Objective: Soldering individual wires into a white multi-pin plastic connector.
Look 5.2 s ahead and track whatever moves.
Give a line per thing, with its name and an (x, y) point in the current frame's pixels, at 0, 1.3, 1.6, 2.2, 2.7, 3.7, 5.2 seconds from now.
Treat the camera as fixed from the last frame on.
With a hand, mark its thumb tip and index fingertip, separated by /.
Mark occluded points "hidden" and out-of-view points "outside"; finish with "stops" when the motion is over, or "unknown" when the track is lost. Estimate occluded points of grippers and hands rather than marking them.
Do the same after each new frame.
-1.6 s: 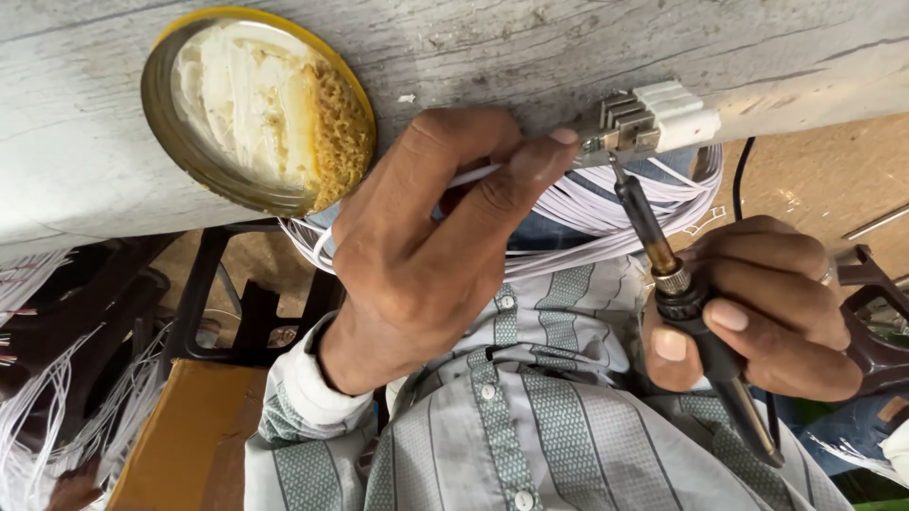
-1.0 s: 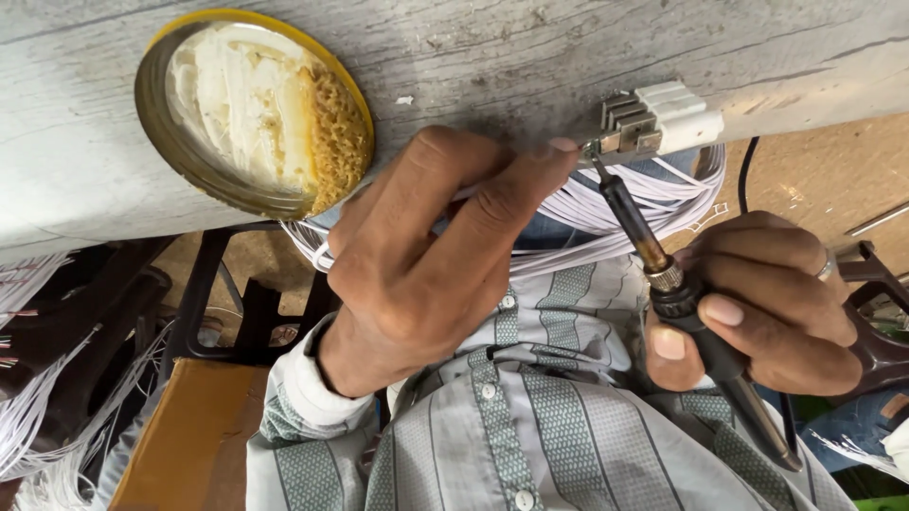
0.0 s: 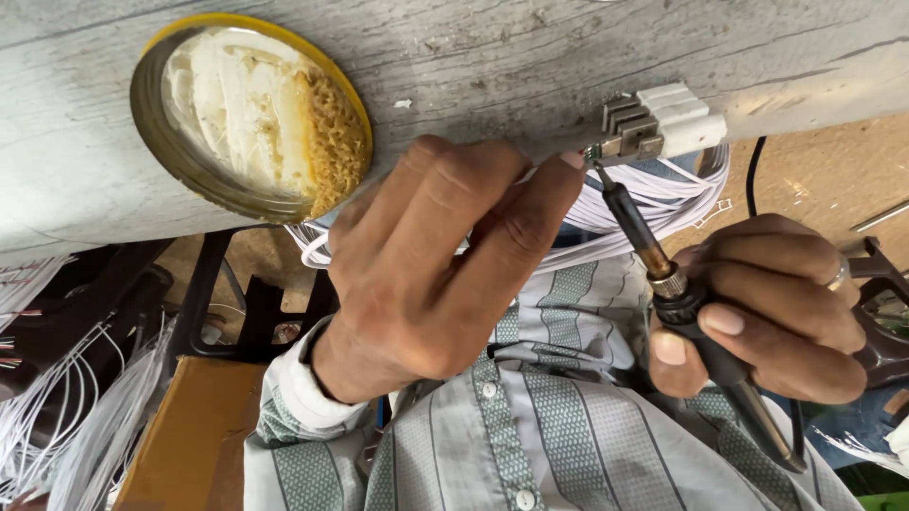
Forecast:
black soldering iron: (689, 315) (696, 320) (705, 326) (698, 325) (646, 289) (721, 328) hidden
white cable: (528, 173) (538, 175) (541, 174) (547, 186) (560, 169) (523, 193) hidden
left hand: (536, 192)/(561, 151) (540, 187)/(565, 151) (529, 197)/(561, 156) (541, 175)/(568, 161) (534, 177)/(558, 154) (534, 196)/(566, 153) (578, 330)/(603, 309)
right hand: (646, 334)/(731, 320) (660, 343)/(747, 330) (672, 335)/(764, 326) (666, 348)/(754, 334) (617, 301)/(681, 309) (670, 307)/(764, 317) (859, 278)/(828, 251)

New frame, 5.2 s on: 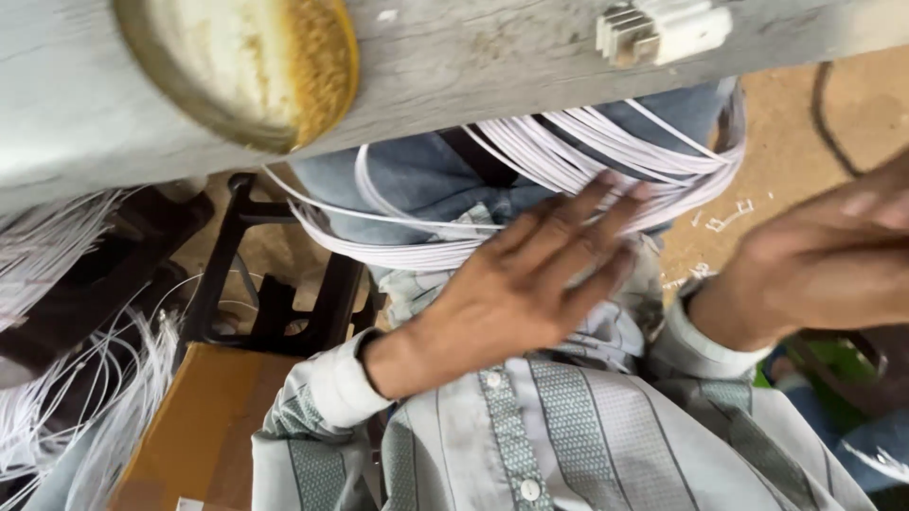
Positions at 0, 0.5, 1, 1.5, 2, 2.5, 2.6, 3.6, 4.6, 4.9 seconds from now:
white cable: (384, 217) (315, 335) (275, 444) hidden hidden hidden hidden hidden hidden hidden
left hand: (590, 267)/(615, 239) (312, 324)/(283, 310) (123, 457)/(143, 446) unknown

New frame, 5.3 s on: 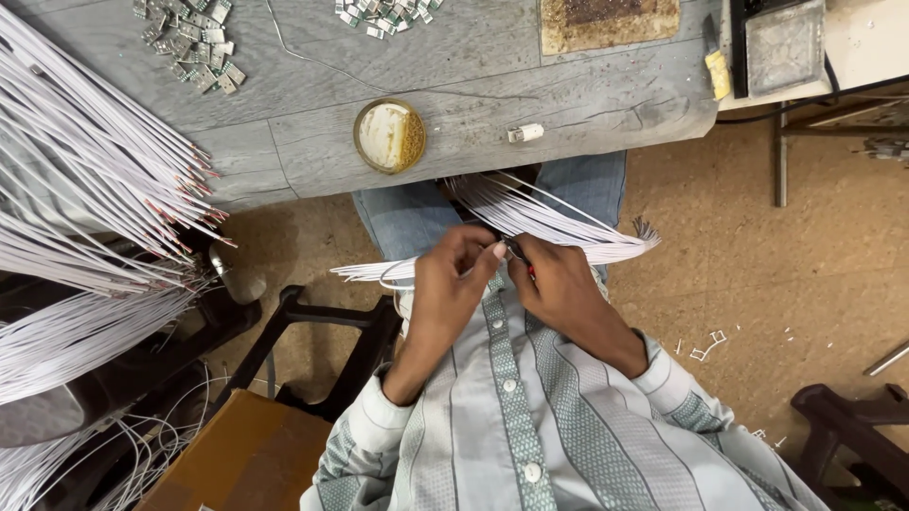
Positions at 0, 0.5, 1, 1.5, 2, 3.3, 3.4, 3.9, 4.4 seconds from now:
red-handled wire cutters: (521, 255) (525, 222) (666, 46) (668, 64) stops
white cable: (473, 267) (480, 250) (459, 259) (485, 274) (488, 312) (498, 308) (497, 307) (502, 303) (503, 296)
left hand: (499, 248)/(498, 246) (481, 231)/(499, 248) (474, 251)/(487, 235) (506, 277)/(508, 262) (494, 276)/(478, 234) (492, 276)/(485, 246) (492, 272)/(482, 242) (498, 270)/(490, 246) (500, 261)/(487, 227)
right hand: (515, 259)/(519, 255) (532, 192)/(520, 214) (670, 86)/(644, 63) (502, 272)/(499, 258) (514, 281)/(505, 273) (512, 284)/(512, 275) (511, 279)/(512, 268) (521, 269)/(518, 261) (521, 268)/(521, 264)

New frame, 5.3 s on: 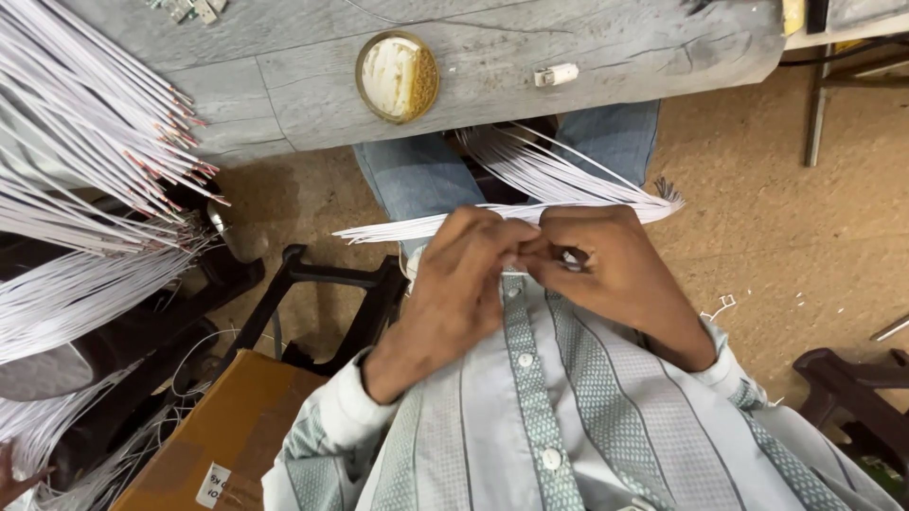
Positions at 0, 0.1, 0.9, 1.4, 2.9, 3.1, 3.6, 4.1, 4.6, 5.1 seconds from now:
white cable: (511, 270) (500, 271) (520, 285) (506, 294) (512, 300) (509, 299) (503, 289) (500, 285) (545, 218) (549, 183)
left hand: (497, 255)/(524, 222) (496, 243)/(503, 203) (501, 254)/(477, 203) (500, 249)/(474, 193) (493, 256)/(486, 218) (490, 249)/(477, 199) (487, 243)/(476, 208) (495, 251)/(471, 215) outside outside
right hand: (519, 263)/(521, 253) (517, 256)/(512, 241) (517, 266)/(513, 261) (528, 255)/(521, 252) (515, 258)/(506, 254) (514, 249)/(505, 247) (516, 250)/(511, 243) (517, 248)/(509, 246) (582, 142)/(580, 140) (591, 116)/(593, 112)

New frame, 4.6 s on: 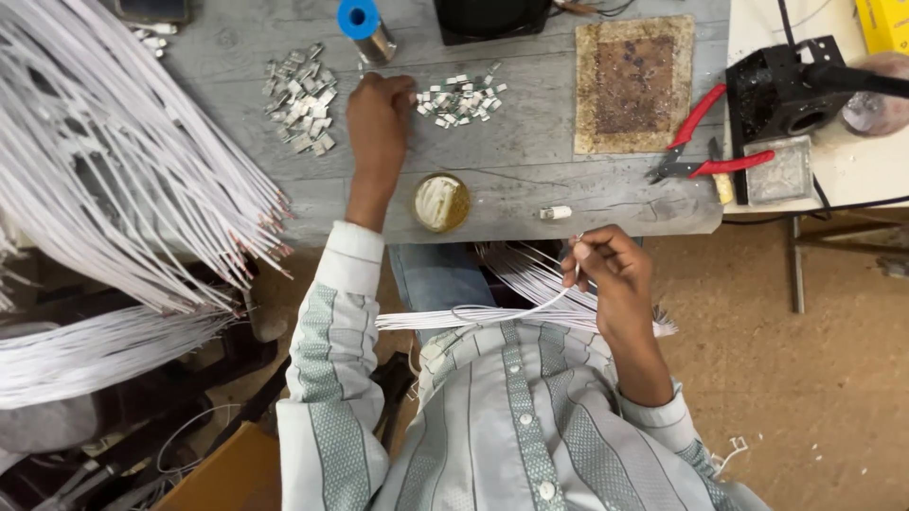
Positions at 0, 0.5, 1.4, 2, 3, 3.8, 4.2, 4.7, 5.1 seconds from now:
white cable: (547, 302) (552, 276) (550, 262) (548, 263) (540, 286) (439, 257) (418, 215) (417, 212) (411, 210)
left hand: (411, 95)/(410, 81) (393, 121)/(391, 117) (531, 218)/(532, 211) (544, 257)/(529, 226) (546, 305)/(548, 263) (456, 243)/(456, 238) (432, 217)/(445, 204) (433, 209)/(445, 201) (426, 209)/(437, 201)
right hand: (578, 247)/(576, 246) (585, 230)/(587, 227) (573, 225)/(573, 226) (562, 249)/(562, 243) (553, 282)/(558, 275) (550, 266)/(547, 253) (568, 253)/(557, 245) (572, 250)/(564, 246) (573, 248)/(566, 246)

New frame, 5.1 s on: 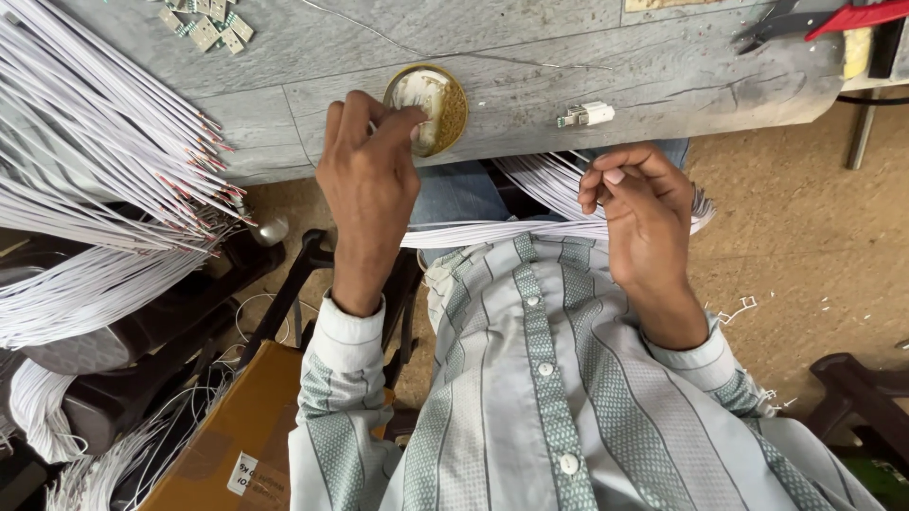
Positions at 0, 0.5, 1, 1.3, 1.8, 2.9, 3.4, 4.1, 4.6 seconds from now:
black soldering iron: hidden hidden hidden hidden hidden (746, 123) (741, 127) (650, 217) (625, 220)
white cable: (384, 132) (404, 157) (391, 167) (390, 169) (386, 163) (516, 137) (517, 134) (519, 141) (518, 142)
left hand: (405, 128)/(419, 115) (420, 152)/(428, 137) (399, 168)/(401, 155) (394, 170)/(402, 153) (387, 158)/(390, 143) (540, 114)/(537, 106) (544, 114)/(539, 109) (545, 137)/(556, 114) (541, 139)/(552, 119)
right hand: (614, 170)/(605, 168) (617, 167)/(608, 165) (615, 166)/(607, 164) (615, 165)/(607, 164) (615, 165)/(609, 164) (745, 106)/(735, 85) (726, 108)/(725, 90) (638, 207)/(673, 199) (602, 208)/(637, 190)

